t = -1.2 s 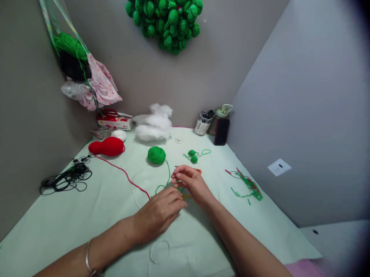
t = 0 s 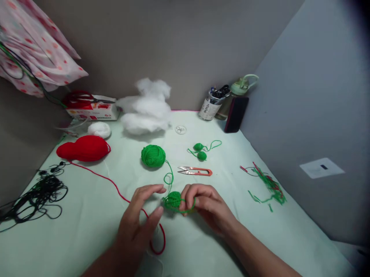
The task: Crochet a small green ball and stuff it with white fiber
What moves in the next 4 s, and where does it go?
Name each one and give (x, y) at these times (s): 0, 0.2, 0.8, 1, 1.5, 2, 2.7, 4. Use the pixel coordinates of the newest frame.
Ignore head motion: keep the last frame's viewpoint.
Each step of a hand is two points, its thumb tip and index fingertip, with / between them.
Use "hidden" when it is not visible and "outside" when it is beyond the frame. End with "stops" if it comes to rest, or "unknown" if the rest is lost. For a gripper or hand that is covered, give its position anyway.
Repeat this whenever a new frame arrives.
small green crocheted ball: (173, 201) (170, 207) (171, 193) (178, 197) (176, 189) stops
left hand: (158, 205)/(161, 188) (168, 210)/(169, 197) (160, 204)/(161, 200) (170, 227)/(178, 229) (161, 223)/(165, 203) (140, 98)/(138, 89) (151, 107)/(144, 99) (151, 106)/(143, 104)
right hand: (189, 202)/(189, 208) (187, 205)/(183, 213) (168, 206)/(170, 224) (175, 196)/(171, 207) (178, 204)/(173, 200) (160, 97)/(163, 83) (151, 117)/(152, 89) unknown

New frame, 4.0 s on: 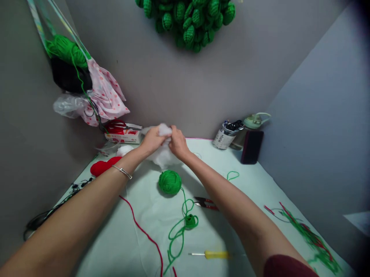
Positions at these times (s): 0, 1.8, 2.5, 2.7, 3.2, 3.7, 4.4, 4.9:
small green crocheted ball: (191, 222) (188, 212) (179, 204) (180, 204) (179, 202) (183, 205) (186, 201) (182, 201)
small tuft of white fiber: (165, 130) (185, 257) (173, 252) (173, 250) (170, 246) (176, 253) (183, 263) (182, 260)
left hand: (175, 137)/(168, 135) outside/(199, 246) (189, 254)/(192, 236) (185, 249)/(187, 236) (186, 247)/(184, 234) unknown

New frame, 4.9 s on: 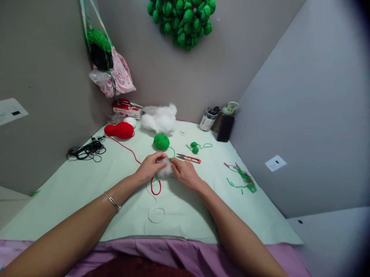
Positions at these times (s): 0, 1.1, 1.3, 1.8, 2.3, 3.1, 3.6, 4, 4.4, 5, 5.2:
small tuft of white fiber: (165, 170) (165, 167) (165, 162) (158, 161) (160, 166) (170, 169) (161, 171) (168, 168) (165, 169) (163, 169) (161, 168)
left hand: (167, 164)/(168, 161) (170, 157)/(166, 160) (173, 161)/(168, 160) (166, 158)/(163, 157) (167, 159)/(162, 159) (173, 160)/(169, 162) (167, 159)/(160, 158) (172, 159)/(166, 160) (172, 159)/(165, 159) (168, 159)/(161, 160) (166, 160)/(159, 159)
right hand: (171, 164)/(169, 168) (172, 161)/(175, 165) (173, 160)/(175, 166) (169, 162)/(170, 167) (170, 163)/(171, 161) (173, 159)/(178, 166) (166, 166)/(169, 171) (172, 161)/(175, 164) (172, 160)/(173, 165) (172, 161)/(174, 159) (167, 166)/(170, 168)

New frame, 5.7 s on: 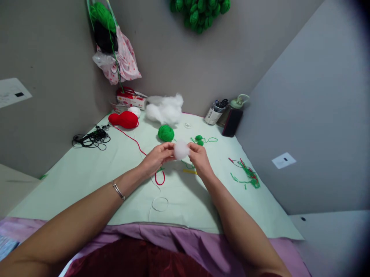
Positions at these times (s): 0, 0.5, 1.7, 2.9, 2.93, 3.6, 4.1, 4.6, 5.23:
small green crocheted ball: hidden hidden hidden (170, 145) (170, 145) (173, 149) (174, 149) (170, 153) (170, 155)
small tuft of white fiber: (180, 150) (170, 153) (170, 148) (169, 155) (170, 155) (171, 159) (167, 159) (162, 163) (162, 165)
large red yarn skein: (128, 119) (128, 119) (128, 119) (128, 119) (128, 119) (128, 119) (128, 119) (120, 78) outside
left hand: (178, 151)/(177, 149) (176, 153)/(168, 152) (178, 154)/(168, 149) (168, 151)/(165, 147) (168, 150)/(165, 146) (170, 154)/(168, 150) (158, 126)/(155, 126) unknown
right hand: (181, 147)/(185, 154) (174, 155)/(179, 161) (173, 149)/(175, 159) (175, 153)/(175, 157) (176, 151)/(176, 156) (174, 154)/(178, 160) (175, 155)/(180, 160) (169, 160)/(175, 164) (171, 162)/(175, 164)

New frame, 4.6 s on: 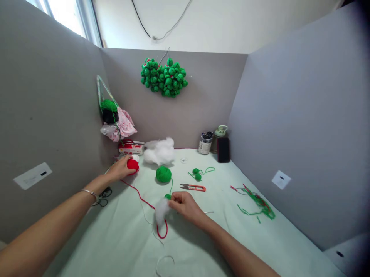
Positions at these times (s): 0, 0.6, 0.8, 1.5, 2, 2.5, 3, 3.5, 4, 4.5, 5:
small tuft of white fiber: (162, 211) (162, 213) (162, 212) (164, 211) (165, 203) (170, 194) (166, 201) (163, 202) (165, 202) (165, 210) (174, 202)
large red yarn skein: (120, 140) (110, 101) (115, 89) (131, 132) (126, 141) stops
right hand: (168, 205)/(175, 208) (170, 207)/(174, 209) (172, 208)/(176, 210) (172, 210)/(177, 210) (173, 198)/(179, 203) (173, 191)/(181, 199) (169, 198)/(177, 204) (167, 204)/(173, 206) (171, 198)/(178, 204) (170, 205)/(174, 207) (175, 194)/(180, 199)

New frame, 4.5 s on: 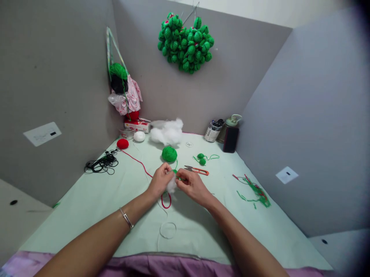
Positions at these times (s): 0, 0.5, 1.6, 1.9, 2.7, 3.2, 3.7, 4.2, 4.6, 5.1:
small tuft of white fiber: (172, 185) (181, 179) (173, 184) (173, 184) (174, 181) (174, 182) (172, 179) (175, 183) (177, 181) (176, 178)
right hand: (177, 181)/(181, 183) (182, 173)/(186, 178) (177, 180)/(178, 182) (177, 178)/(182, 181) (178, 178)/(181, 181) (179, 181)/(179, 183) (178, 174)/(180, 179) (177, 174)/(179, 179) (180, 175)/(181, 179) (180, 175)/(183, 179)

